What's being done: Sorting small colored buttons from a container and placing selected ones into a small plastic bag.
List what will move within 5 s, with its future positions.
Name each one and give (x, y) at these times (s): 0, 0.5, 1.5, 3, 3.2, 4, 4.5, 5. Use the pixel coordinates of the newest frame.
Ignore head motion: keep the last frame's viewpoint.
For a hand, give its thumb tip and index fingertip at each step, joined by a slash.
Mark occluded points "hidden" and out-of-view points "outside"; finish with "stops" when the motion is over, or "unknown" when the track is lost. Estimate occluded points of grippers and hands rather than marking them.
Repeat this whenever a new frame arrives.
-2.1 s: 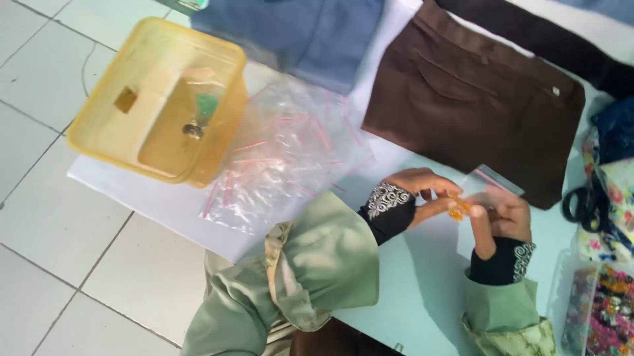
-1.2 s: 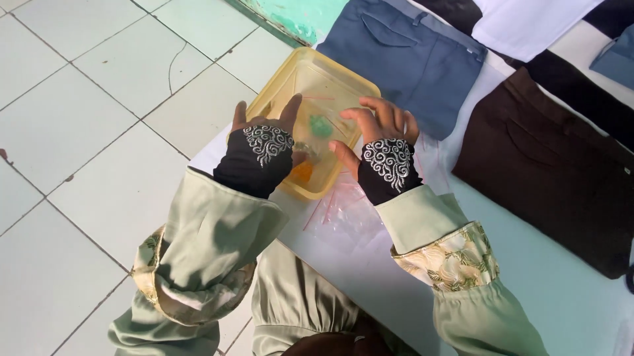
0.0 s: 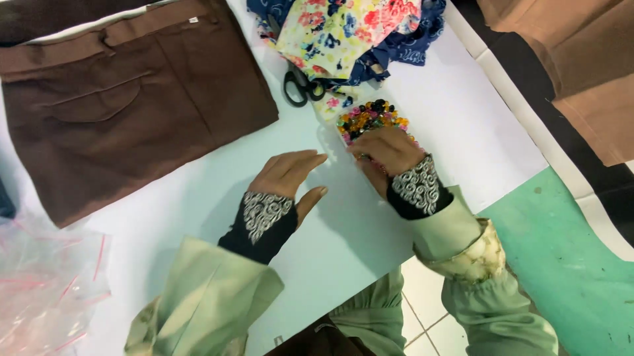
left hand: (322, 187)/(323, 156) (365, 141)/(359, 130) (377, 134)/(374, 127) (251, 175)/(243, 177) (250, 172)/(243, 177) (276, 180)/(266, 178) (383, 143)/(376, 135) (378, 129)/(374, 123)
right hand: (352, 164)/(349, 146) (373, 142)/(367, 133) (388, 137)/(384, 137) (266, 191)/(260, 194) (272, 189)/(264, 189) (393, 137)/(388, 131) (387, 133)/(384, 130) (373, 138)/(377, 131)

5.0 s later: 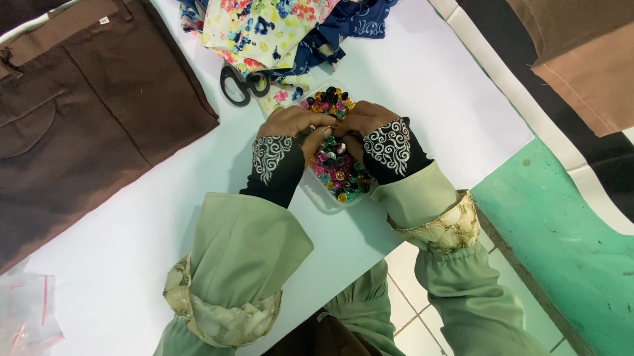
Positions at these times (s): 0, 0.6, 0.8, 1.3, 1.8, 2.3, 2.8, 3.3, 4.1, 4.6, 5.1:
left hand: (332, 126)/(328, 117) (329, 141)/(322, 135) (329, 132)/(323, 124) (320, 142)/(320, 137) (347, 151)/(339, 135) (332, 148)/(317, 143) (219, 194)/(219, 191) (177, 228)/(174, 219) (169, 227)/(162, 223) (159, 225)/(156, 228) (180, 236)/(169, 222)
right hand: (334, 132)/(337, 123) (336, 142)/(328, 134) (348, 129)/(342, 120) (343, 132)/(350, 128) (345, 138)/(353, 125) (347, 134)/(350, 129) (351, 115)/(356, 115) (198, 213)/(202, 214) (193, 215)/(192, 219) (189, 213)/(193, 216) (207, 220)/(200, 190)

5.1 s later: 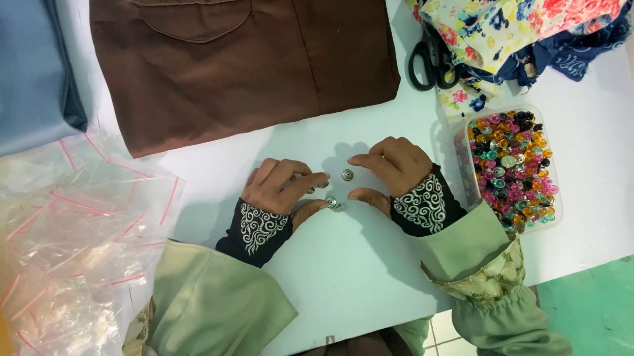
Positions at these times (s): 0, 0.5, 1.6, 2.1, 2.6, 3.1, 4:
silver button: (339, 208) (339, 208) (339, 208) (339, 208) (339, 208) (339, 208) (344, 171)
left hand: (324, 196)/(322, 178) (325, 197)/(322, 176) (319, 186)/(320, 175) (326, 189)/(323, 184) (316, 180)/(308, 172) (307, 175)/(309, 179) (308, 180)/(310, 178)
right hand: (350, 190)/(355, 158) (348, 200)/(342, 172) (348, 166)/(340, 167) (347, 170)/(345, 171) (343, 173)/(342, 169) (346, 172)/(341, 173) (349, 170)/(351, 173)

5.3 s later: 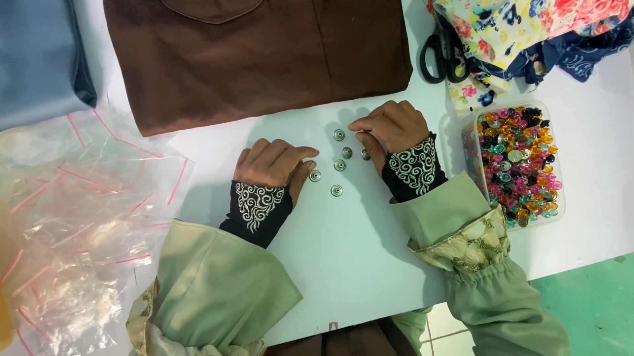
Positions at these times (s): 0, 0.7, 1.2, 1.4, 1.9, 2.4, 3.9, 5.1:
silver button: (337, 190) (337, 190) (343, 180) (343, 181) (343, 181) (331, 171) (345, 157) (345, 157)
silver button: (315, 176) (319, 166) (326, 163) (326, 165) (322, 170) (326, 170) (331, 154) (335, 154)
silver button: (340, 165) (340, 165) (340, 165) (340, 165) hidden hidden (353, 155) (353, 147)
silver button: (339, 134) (364, 146) (352, 147) (351, 140) (354, 136) (357, 131) (347, 133) (348, 135)
silver button: (366, 154) (367, 157) hidden hidden hidden hidden (356, 138) (358, 139)
left hand: (308, 157)/(312, 154) (325, 180)/(325, 157) (333, 171)/(329, 150) (326, 167)/(324, 156) (323, 168)/(320, 160) (321, 166)/(325, 156) (330, 181)/(331, 165) (347, 203)/(345, 171)
right hand: (360, 129)/(355, 125) (369, 156)/(363, 133) (356, 147)/(349, 137) (352, 146)/(346, 138) (347, 149)/(349, 148) (335, 160)/(334, 158) (354, 140)/(346, 127) (355, 148)/(347, 126)

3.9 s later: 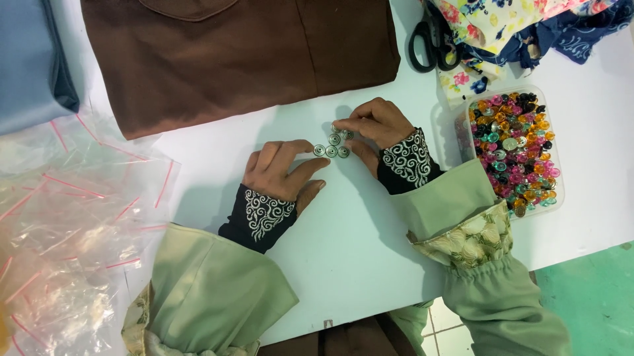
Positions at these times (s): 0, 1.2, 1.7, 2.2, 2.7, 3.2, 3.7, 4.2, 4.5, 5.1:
left hand: (319, 178)/(320, 162) (337, 200)/(334, 167) (339, 190)/(339, 166) (463, 193)/(479, 169) (523, 123)/(511, 117) (534, 158)/(527, 140) (312, 164)/(320, 145) (325, 169)/(311, 158) (317, 168)/(315, 154) (315, 165)/(316, 149)
right hand: (344, 135)/(335, 123) (344, 144)/(334, 121) (335, 144)/(334, 110) (484, 148)/(493, 129) (495, 141)/(498, 131) (502, 140)/(504, 140) (537, 128)/(542, 121) (342, 161)/(337, 161) (343, 154)/(339, 153) (333, 170)/(329, 163)

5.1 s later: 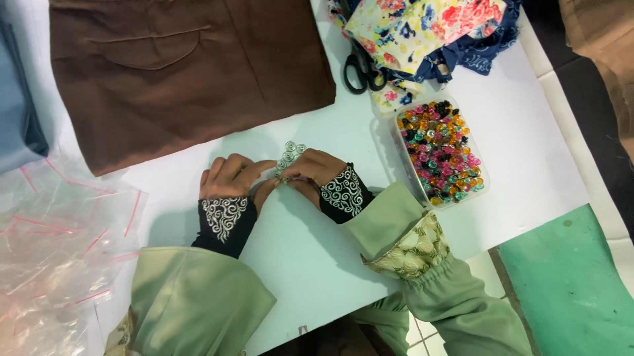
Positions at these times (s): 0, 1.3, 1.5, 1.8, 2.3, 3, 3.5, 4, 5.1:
silver button: hidden hidden hidden hidden hidden hidden (286, 194) (264, 180) (270, 189)
left hand: (272, 179)/(271, 164) (413, 156)/(413, 145) (411, 160)/(405, 142) (430, 138)/(416, 133) (440, 137)/(424, 134) (445, 153)/(446, 144) (288, 194)/(266, 196) (255, 183)/(252, 178) (296, 180)/(280, 156)
right hand: (289, 181)/(284, 175) (443, 135)/(438, 128) (449, 131)/(449, 128) (451, 134)/(454, 123) (431, 139)/(444, 130) (447, 142)/(448, 136) (330, 203)/(332, 203) (283, 190)/(281, 187) (300, 171)/(292, 158)

